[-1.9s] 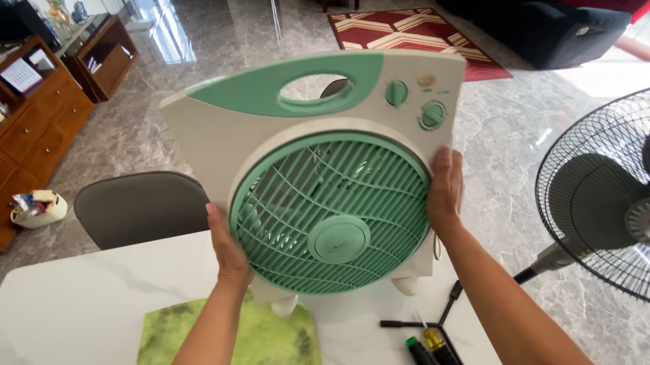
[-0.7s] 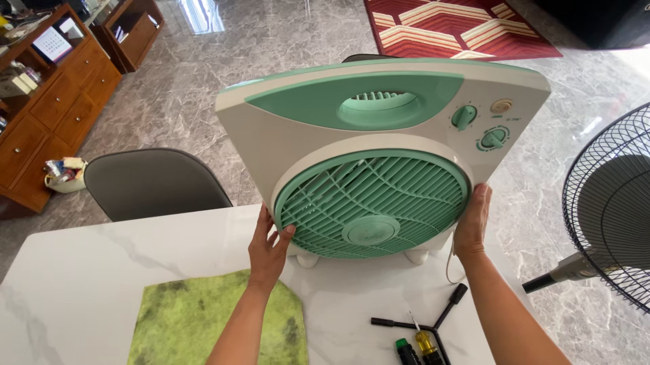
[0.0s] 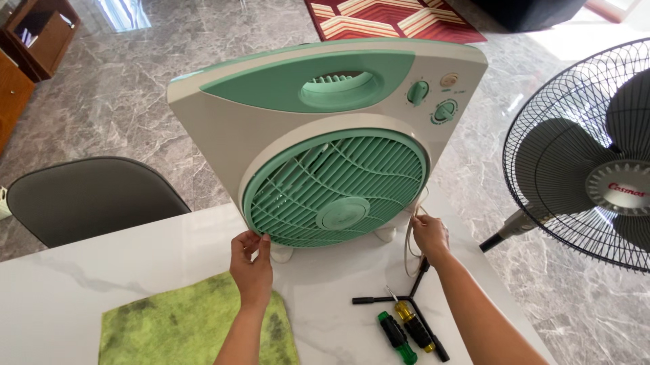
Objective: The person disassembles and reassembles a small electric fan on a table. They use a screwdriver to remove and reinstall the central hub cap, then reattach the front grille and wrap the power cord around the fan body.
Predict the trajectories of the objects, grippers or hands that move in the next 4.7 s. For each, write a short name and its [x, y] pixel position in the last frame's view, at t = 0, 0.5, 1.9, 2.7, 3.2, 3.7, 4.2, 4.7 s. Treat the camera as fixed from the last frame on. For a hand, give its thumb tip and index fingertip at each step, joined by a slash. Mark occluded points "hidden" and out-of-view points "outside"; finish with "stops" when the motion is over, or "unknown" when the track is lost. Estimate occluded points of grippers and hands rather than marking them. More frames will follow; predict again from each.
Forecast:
white power cord: [411, 231] [441, 247] stops
left hand: [265, 237]/[258, 234] [281, 240]/[237, 206] [276, 240]/[266, 240] [256, 241]/[252, 214] [261, 236]/[258, 222] [259, 238]/[263, 225] [267, 237]/[259, 227] [238, 215]/[236, 193]
right hand: [414, 219]/[420, 216] [410, 201]/[441, 180] [356, 220]/[382, 193] [337, 228]/[378, 210] [331, 228]/[380, 210] [324, 222]/[383, 208] [330, 221]/[380, 213] [431, 173]/[427, 161]

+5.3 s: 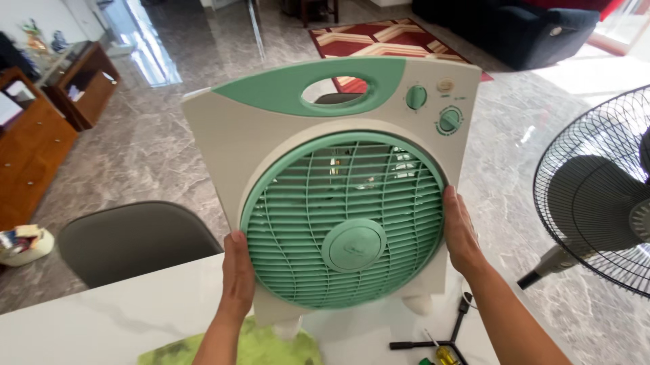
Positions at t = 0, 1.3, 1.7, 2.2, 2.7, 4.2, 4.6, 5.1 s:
white and green box fan: [338, 193] outside outside stops
round green fan grille: [344, 220] outside outside outside outside outside outside outside
round green hub cap: [354, 245] outside outside outside outside outside outside outside
left hand: [235, 234]/[253, 235] outside outside outside outside outside outside outside
right hand: [451, 188]/[434, 191] [331, 319]/[348, 334] outside/[306, 328] outside outside outside/[251, 358] outside/[234, 352] outside/[247, 363]

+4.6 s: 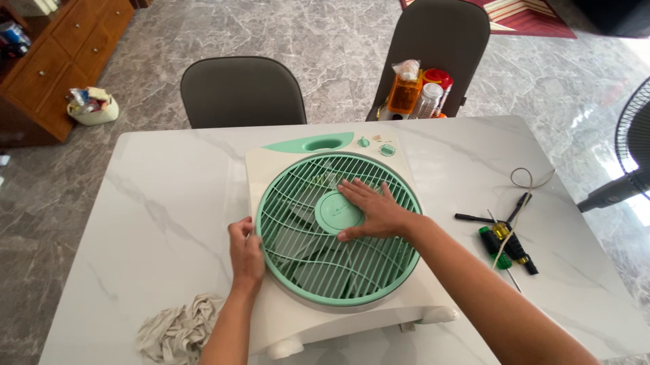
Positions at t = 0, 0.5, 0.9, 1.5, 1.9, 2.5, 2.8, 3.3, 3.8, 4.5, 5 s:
left hand: [255, 234]/[252, 223] [260, 240]/[256, 225] [266, 226]/[255, 215] [303, 284]/[255, 231] [305, 283]/[256, 229] [316, 289]/[271, 221] [314, 288]/[269, 221] [411, 233]/[402, 200] [506, 252]/[503, 239] [498, 247]/[493, 237] [496, 246]/[493, 235]
right hand: [339, 241]/[343, 187] [334, 242]/[352, 197] [331, 242]/[341, 195] [357, 300]/[374, 223] [356, 300]/[375, 221] [345, 295]/[362, 218] [345, 292]/[359, 217] [450, 220]/[446, 214] [516, 262]/[518, 256] [501, 256]/[510, 246] [498, 255]/[510, 246]

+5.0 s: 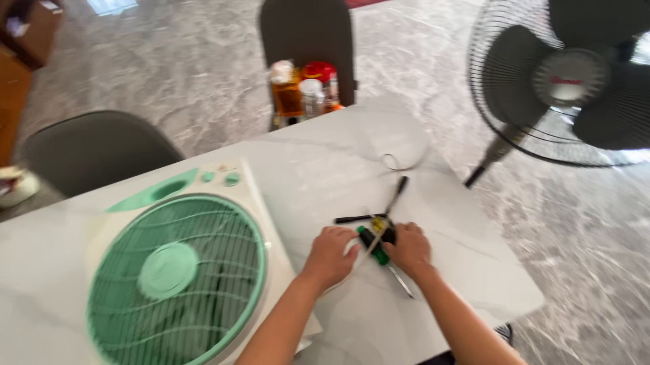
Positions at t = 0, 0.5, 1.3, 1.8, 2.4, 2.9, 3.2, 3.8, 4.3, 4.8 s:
yellow and black screwdriver: [385, 230] [373, 220] [146, 243] [143, 247] [162, 242] [123, 250] [123, 247] [107, 253] [128, 232] [151, 220]
left hand: [356, 248]/[354, 237] [286, 253]/[287, 239] [203, 290]/[176, 254] [200, 288]/[176, 253] [201, 286]/[180, 255] [199, 286]/[174, 256] [199, 286]/[164, 265] [196, 288]/[161, 264] [198, 289]/[167, 263] [200, 290]/[170, 259]
right hand: [386, 245]/[398, 232] [370, 228]/[386, 215] [167, 215]/[185, 206] [164, 228]/[182, 216] [184, 213]/[203, 210] [151, 238]/[162, 226] [152, 237]/[155, 220] [135, 251]/[137, 234] [132, 214]/[141, 204] [143, 192]/[163, 187]

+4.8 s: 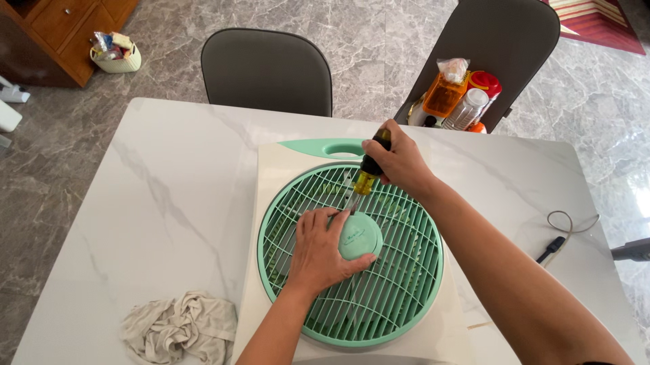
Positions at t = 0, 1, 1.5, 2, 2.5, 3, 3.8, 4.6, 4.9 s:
round green hub cap: [357, 236] [356, 232] [361, 232] [361, 232] [361, 232] [361, 231] [362, 232] [389, 181] [487, 273]
yellow and black screwdriver: [369, 172] [395, 180] [406, 186] [415, 194] [402, 194] [398, 184] [405, 191] [497, 219] [531, 266]
left hand: [373, 259]/[344, 213] [370, 257]/[346, 213] [376, 251]/[362, 217] [374, 249]/[363, 215] [373, 249]/[361, 214] [373, 248]/[362, 212] [372, 248]/[361, 213] [411, 189]/[397, 179] [498, 289]/[483, 258]
right hand: [362, 139]/[376, 141] [404, 147]/[415, 157] [420, 156]/[429, 166] [435, 165]/[441, 175] [406, 167]/[423, 169] [405, 155]/[418, 162] [418, 161]/[428, 175] [532, 194]/[528, 199] [549, 241]/[552, 244]

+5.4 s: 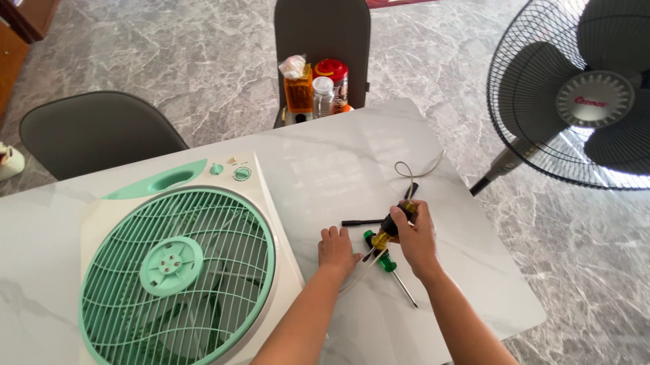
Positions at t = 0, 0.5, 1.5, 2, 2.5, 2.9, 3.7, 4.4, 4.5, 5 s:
round green fan grille: [177, 277] [177, 277] [177, 277] [177, 277] [177, 277] [177, 277] [191, 274] stops
yellow and black screwdriver: [388, 231] [286, 210] [412, 265] hidden hidden hidden [300, 307] stops
green and black screwdriver: [384, 260] [384, 260] [384, 260] [387, 252] [366, 222] [259, 203] [217, 278] [222, 296] [221, 289] [204, 266]
left hand: [361, 257]/[344, 235] [237, 252]/[239, 247] [375, 256]/[375, 256] [368, 246]/[366, 248] [254, 257]/[253, 249] [186, 288]/[133, 262] [153, 294]/[115, 280] [108, 270]/[96, 261] [114, 274]/[99, 262] [128, 280]/[102, 265]
right hand: [396, 210]/[401, 208] [311, 176]/[316, 171] [396, 247]/[410, 238] [391, 237]/[392, 232] [361, 208]/[377, 201] [297, 163]/[305, 159] [231, 308]/[238, 241] [221, 319]/[240, 259] [229, 312]/[237, 255] [227, 271]/[234, 245]

